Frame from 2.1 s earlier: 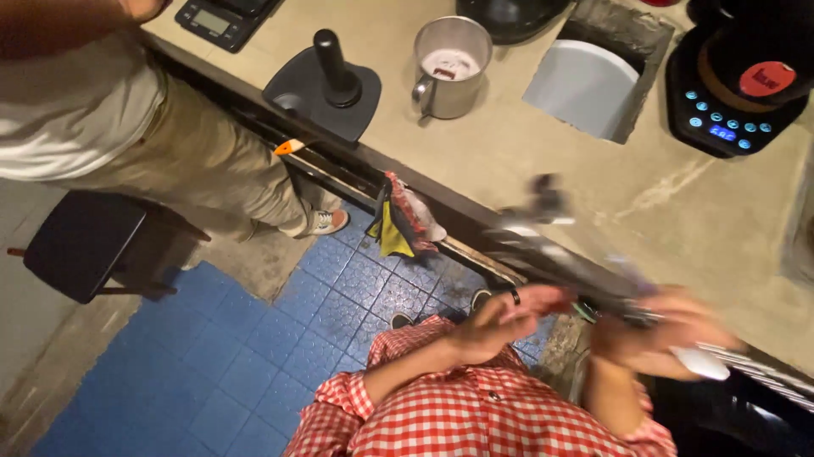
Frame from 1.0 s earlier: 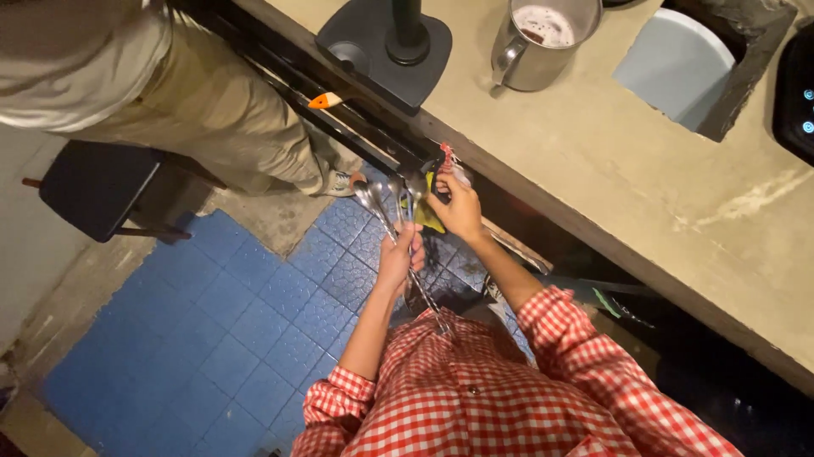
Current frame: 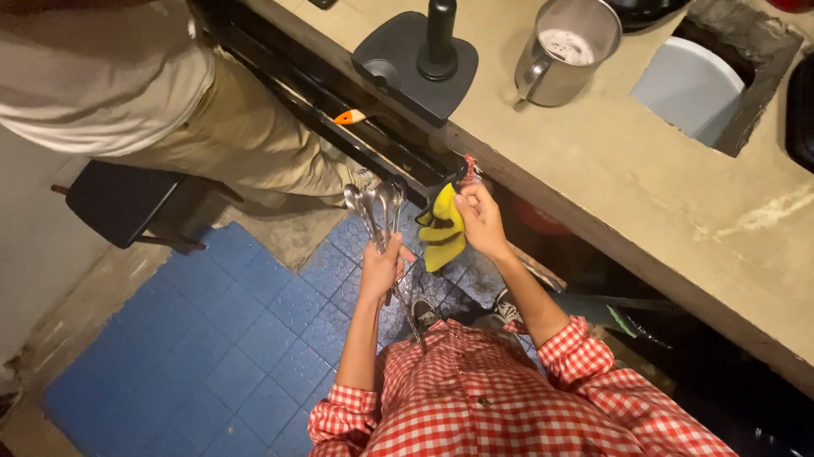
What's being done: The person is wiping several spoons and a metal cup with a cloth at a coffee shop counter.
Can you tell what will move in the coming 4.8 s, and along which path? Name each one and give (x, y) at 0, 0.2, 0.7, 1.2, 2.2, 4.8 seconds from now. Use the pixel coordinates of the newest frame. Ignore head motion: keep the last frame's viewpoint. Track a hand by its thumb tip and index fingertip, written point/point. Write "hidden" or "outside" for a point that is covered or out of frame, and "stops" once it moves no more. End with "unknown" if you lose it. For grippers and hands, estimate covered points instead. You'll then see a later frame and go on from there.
bunch of metal spoons: (382, 228) (382, 222) (391, 225) (405, 230) (381, 209) hidden
yellow and gray cloth: (443, 228) (445, 228) (446, 223) (450, 235) (424, 229) hidden
plastic cup of milk: hidden hidden hidden outside (799, 210) (649, 94)
left hand: (397, 232)/(412, 255) (399, 232)/(411, 250) (416, 242)/(416, 242) (440, 260)/(433, 237) (417, 240)/(406, 240) unknown
right hand: (462, 196)/(463, 196) (466, 185)/(462, 185) (464, 234)/(456, 229) (439, 257)/(455, 247) (748, 231)/outside (547, 175)/(552, 176)

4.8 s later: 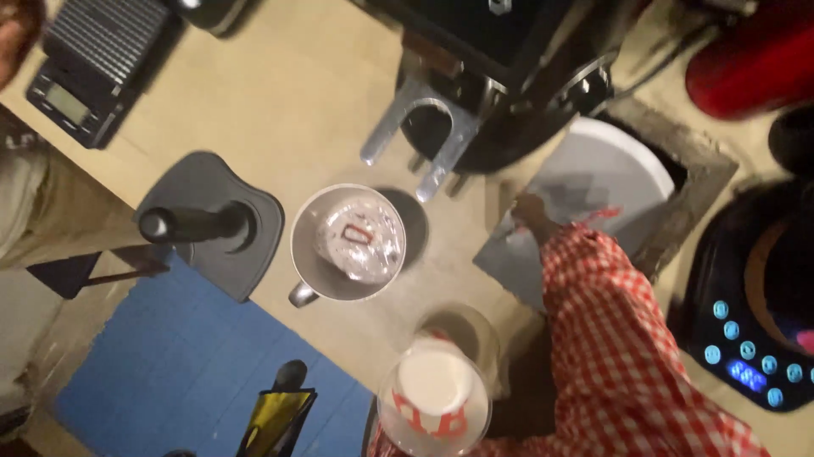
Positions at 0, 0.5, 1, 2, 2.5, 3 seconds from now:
bunch of metal spoons: hidden hidden (207, 399) (195, 418) (298, 387) (321, 368)
yellow and gray cloth: hidden hidden (268, 387) (267, 403) (364, 421) (386, 403)
clear ice scoop: (511, 235) (504, 238) (514, 198) (578, 172) (666, 213) (578, 284)
right hand: (510, 205)/(516, 205) (498, 216)/(518, 211) (522, 172)/(512, 170) (607, 162)/(600, 161) (769, 214)/(742, 210) (673, 301)/(673, 296)

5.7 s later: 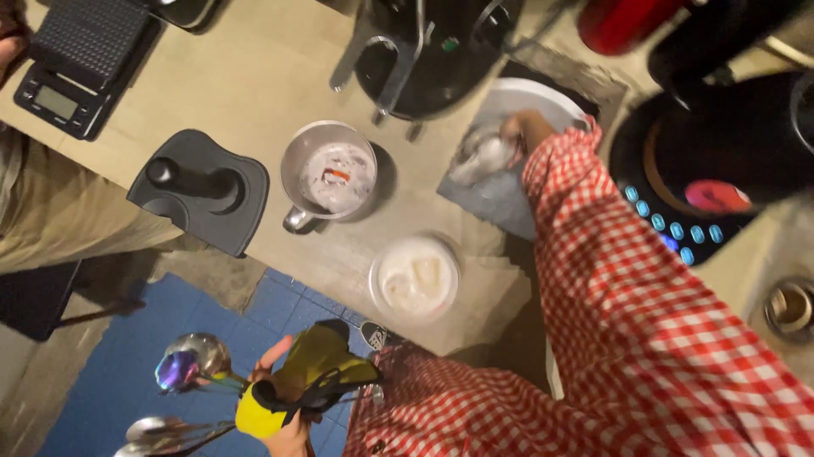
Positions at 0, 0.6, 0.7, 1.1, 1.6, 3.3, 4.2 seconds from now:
bunch of metal spoons: hidden (207, 387) (206, 389) (243, 349) (315, 282) (182, 346) (223, 324)
yellow and gray cloth: hidden (296, 389) (295, 393) (315, 373) (359, 326) (249, 350) (287, 336)
plastic cup of milk: (413, 279) (413, 279) (413, 279) (413, 279) (413, 279) (764, 406) hidden
clear ice scoop: (483, 155) (530, 122) (523, 121) (587, 128) (563, 180) hidden hidden
right hand: (532, 145)/(527, 153) (561, 116)/(566, 116) (558, 119)/(560, 113) (636, 120)/(629, 131) (681, 187)/(636, 189) (760, 386)/(746, 381) outside

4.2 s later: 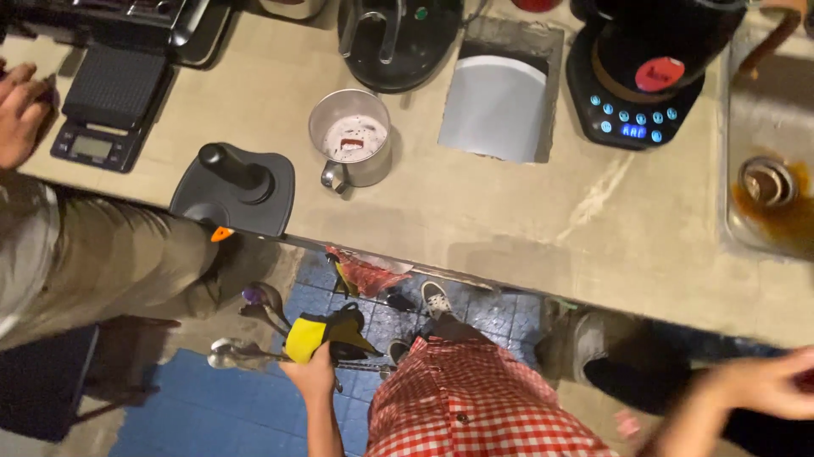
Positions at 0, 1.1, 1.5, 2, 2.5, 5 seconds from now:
bunch of metal spoons: (261, 336) (311, 305) (317, 301) (274, 346) (304, 357) outside
yellow and gray cloth: (324, 336) (389, 311) (380, 328) (355, 339) (338, 354) outside
left hand: (325, 336)/(291, 344) (362, 301)/(360, 306) (367, 306)/(362, 299) (328, 337)/(325, 333) (330, 355)/(339, 352) outside
right hand: (813, 357)/outside (413, 286)/(406, 292) (407, 287)/(396, 279) (403, 323)/(395, 326) (339, 368)/(333, 336) unknown

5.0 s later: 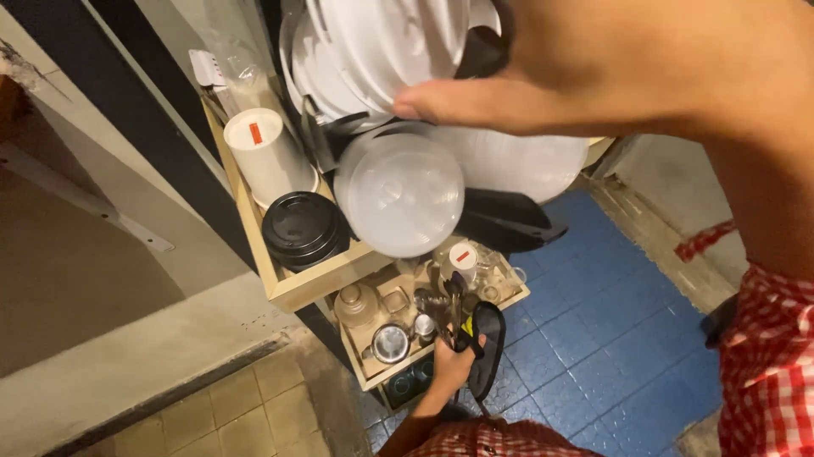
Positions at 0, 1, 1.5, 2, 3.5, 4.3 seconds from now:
bunch of metal spoons: (448, 315) (465, 310) (475, 316) (428, 430) outside outside
yellow and gray cloth: (485, 345) (508, 337) (519, 342) (480, 427) outside outside
white plastic cup lid: hidden hidden hidden (635, 356) outside hidden
left hand: (482, 334)/(477, 319) (506, 323)/(480, 317) (519, 335)/(511, 328) (478, 446)/(452, 425) outside outside

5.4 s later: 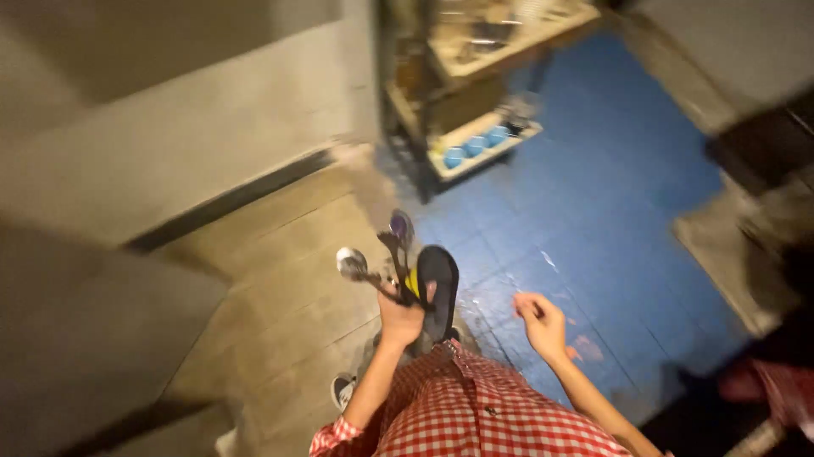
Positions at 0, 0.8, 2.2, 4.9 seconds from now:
bunch of metal spoons: (385, 269) outside outside outside
yellow and gray cloth: (434, 289) outside outside outside
left hand: (435, 283)/(427, 279) outside/(800, 249) outside outside
right hand: (523, 304)/(517, 300) outside outside outside

